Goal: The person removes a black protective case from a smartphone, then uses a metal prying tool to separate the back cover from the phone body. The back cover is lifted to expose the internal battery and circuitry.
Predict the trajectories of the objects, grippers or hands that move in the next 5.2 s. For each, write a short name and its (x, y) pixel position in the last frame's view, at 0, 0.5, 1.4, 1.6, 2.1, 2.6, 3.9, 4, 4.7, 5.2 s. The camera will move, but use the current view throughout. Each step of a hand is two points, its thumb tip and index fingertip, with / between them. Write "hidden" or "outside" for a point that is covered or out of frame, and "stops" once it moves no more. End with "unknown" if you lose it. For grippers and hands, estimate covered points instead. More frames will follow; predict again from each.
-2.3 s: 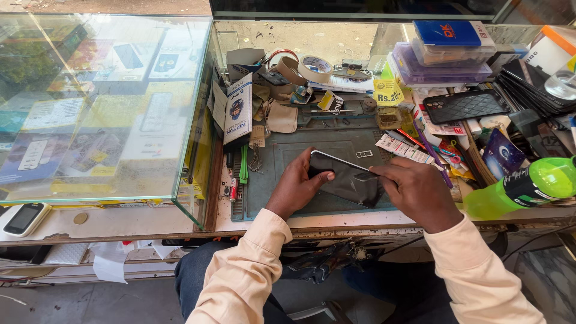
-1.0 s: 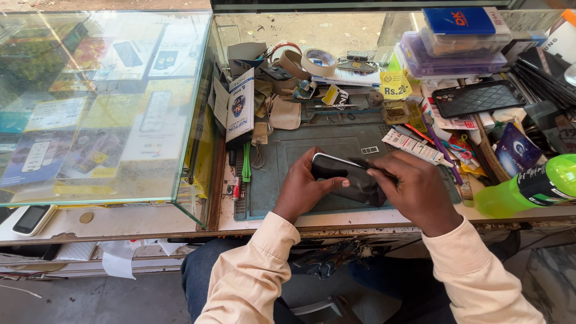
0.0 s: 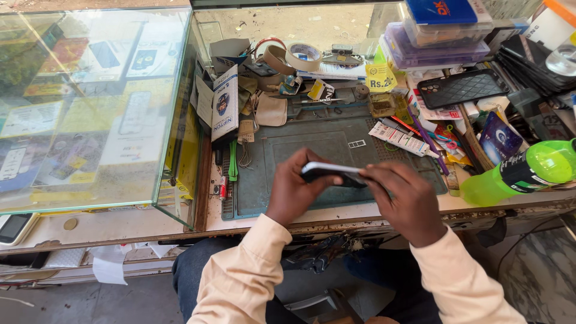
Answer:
black smartphone with pale back cover: (335, 175) (317, 172) (320, 167) (329, 164) (331, 155) (332, 152) (355, 154) (358, 152) (356, 158) (358, 158)
thin flat metal prying tool: (357, 177) (329, 170) (344, 146) (347, 140) (366, 152) (360, 143) (378, 144) (390, 148) (370, 138) (369, 145)
left hand: (338, 180)/(325, 173) (322, 172)/(310, 169) (327, 174)/(322, 161) (330, 159)/(327, 155) (358, 158)/(340, 150) (357, 156)/(338, 152) (373, 173)/(340, 129) (363, 173)/(344, 127) (359, 184)/(342, 145) (361, 180)/(342, 147)
right hand: (369, 182)/(367, 170) (344, 169)/(335, 160) (327, 158)/(323, 148) (343, 149)/(351, 144) (360, 152)/(362, 149) (359, 144)/(360, 138) (389, 151)/(388, 136) (391, 154)/(394, 142) (376, 148)/(375, 135) (387, 149)/(370, 133)

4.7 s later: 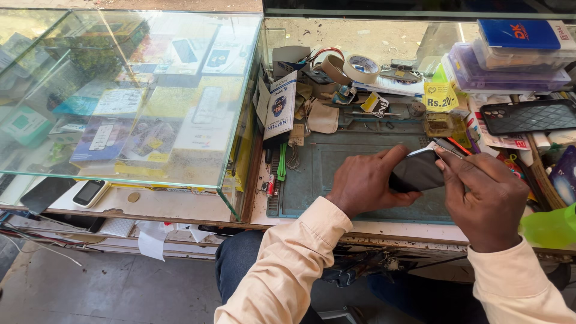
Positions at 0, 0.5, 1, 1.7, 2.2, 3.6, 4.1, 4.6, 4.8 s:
black smartphone with pale back cover: (418, 171) (420, 172) (429, 178) (432, 178) (432, 178) (435, 185) (440, 195) (408, 194) (410, 199)
thin flat metal prying tool: (437, 153) (436, 160) (441, 167) (456, 170) (447, 170) (450, 180) (448, 188) (441, 188) (442, 189)
left hand: (418, 197)/(404, 156) (421, 194)/(405, 158) (425, 199)/(412, 166) (422, 194)/(411, 168) (425, 197)/(414, 167) (423, 201)/(416, 175) (419, 212)/(423, 183) (392, 203)/(388, 183) (396, 211)/(396, 188)
right hand: (443, 164)/(444, 151) (456, 167)/(441, 148) (457, 172)/(444, 155) (463, 170)/(462, 162) (466, 173)/(452, 158) (472, 182)/(460, 167) (472, 194)/(456, 181) (460, 187)/(448, 179) (461, 188)/(447, 178)

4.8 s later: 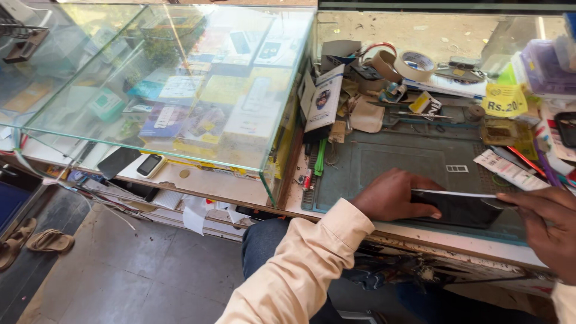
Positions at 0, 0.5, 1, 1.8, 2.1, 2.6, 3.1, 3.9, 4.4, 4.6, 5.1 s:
black smartphone with pale back cover: (457, 207) (452, 208) (442, 209) (433, 188) (426, 190) (422, 175) (439, 172) (410, 155) (425, 184) stops
thin flat metal prying tool: (497, 202) (473, 207) (436, 201) (449, 181) (468, 190) (498, 204) (515, 181) (458, 190) (476, 194) (496, 188) (483, 196)
left hand: (439, 218)/(442, 194) (438, 217)/(446, 199) (437, 218)/(438, 195) (433, 186)/(434, 172) (432, 188)/(428, 174) (403, 151)/(401, 137) (419, 176)/(408, 162) (420, 165)/(419, 147) (416, 161)/(406, 160) (417, 155)/(408, 156) (416, 149)/(406, 153)
right hand: (520, 204)/(505, 191) (505, 211)/(483, 198) (464, 207)/(447, 192) (459, 185)/(460, 172) (443, 176)/(449, 169) (485, 202)/(490, 197) (502, 184)/(507, 178) (447, 196)/(452, 182) (470, 201)/(474, 192) (480, 194)/(487, 199) (474, 197)/(480, 190)

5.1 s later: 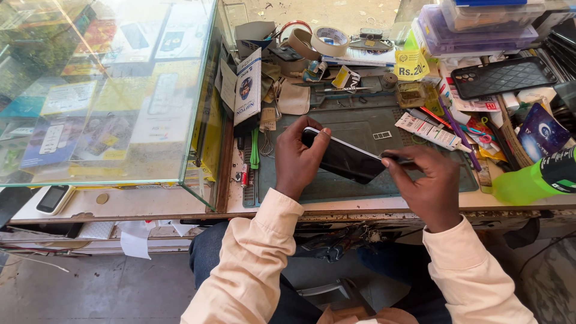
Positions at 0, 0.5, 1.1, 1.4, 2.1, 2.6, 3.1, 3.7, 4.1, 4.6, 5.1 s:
black smartphone with pale back cover: (346, 157) (362, 158) (369, 154) (370, 153) (376, 154) (360, 158) (355, 160) (351, 157) (354, 157) (355, 159) (361, 160)
thin flat metal prying tool: (394, 158) (398, 162) (396, 164) (399, 166) (410, 169) (419, 172) (414, 157) (404, 152) (414, 148) (421, 151) (416, 157)
left hand: (329, 128)/(322, 133) (354, 134)/(340, 131) (372, 129)/(353, 124) (371, 129)/(353, 125) (374, 130)/(354, 129) (348, 135)/(331, 134) (342, 135)/(328, 138) (334, 132)/(322, 134) (341, 137)/(328, 133) (339, 136)/(333, 134) (341, 139)/(337, 136)
right hand: (387, 161)/(390, 153) (389, 160)/(391, 151) (398, 168)/(396, 151) (404, 172)/(399, 155) (403, 172)/(405, 165) (402, 172)/(404, 164) (403, 168)/(419, 139) (387, 171)/(390, 163) (397, 170)/(398, 158) (408, 167)/(404, 152) (411, 167)/(428, 133)

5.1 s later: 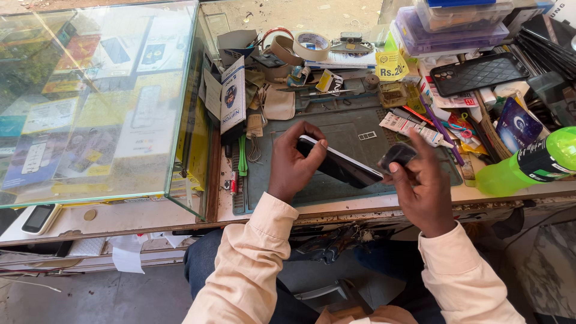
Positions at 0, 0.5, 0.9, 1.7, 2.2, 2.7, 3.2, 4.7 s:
black smartphone with pale back cover: (344, 163) (345, 163) (345, 153) (340, 141) (339, 143) (359, 153) (376, 147) (319, 146)
thin flat metal prying tool: (397, 157) (376, 160) (370, 158) (359, 115) (358, 118) hidden hidden (409, 163)
left hand: (324, 143)/(320, 140) (344, 149)/(314, 110) (338, 145)/(318, 119) (348, 159)/(325, 119) (349, 158)/(322, 123) (358, 196)/(379, 157) (363, 179)/(365, 130) (324, 142)/(281, 113)
right hand: (393, 167)/(406, 133) (364, 184)/(366, 168) (351, 181)/(357, 156) (348, 143)/(344, 118) (346, 142)/(343, 122) (400, 161)/(373, 154) (401, 178)/(383, 148) (422, 166)/(431, 148)

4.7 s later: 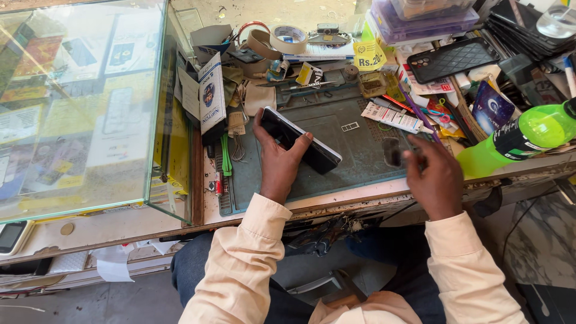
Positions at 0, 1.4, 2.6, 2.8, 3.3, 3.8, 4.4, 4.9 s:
silver metal tweezers: (311, 86) (311, 86) (311, 86) (311, 86) (311, 86) (309, 85) (364, 112) (371, 128)
left hand: (307, 136)/(262, 109) (319, 143)/(274, 111) (307, 137)/(266, 108) (311, 141)/(277, 112) (309, 139)/(277, 111) (308, 140)/(275, 112) (311, 143)/(277, 112) (312, 143)/(280, 112)
right hand: (405, 153)/(412, 135) (412, 151)/(418, 137) (379, 161)/(380, 149) (397, 156)/(401, 145) (326, 101)/(319, 80) (324, 86)/(321, 84) (362, 133)/(354, 109) (365, 140)/(363, 121)

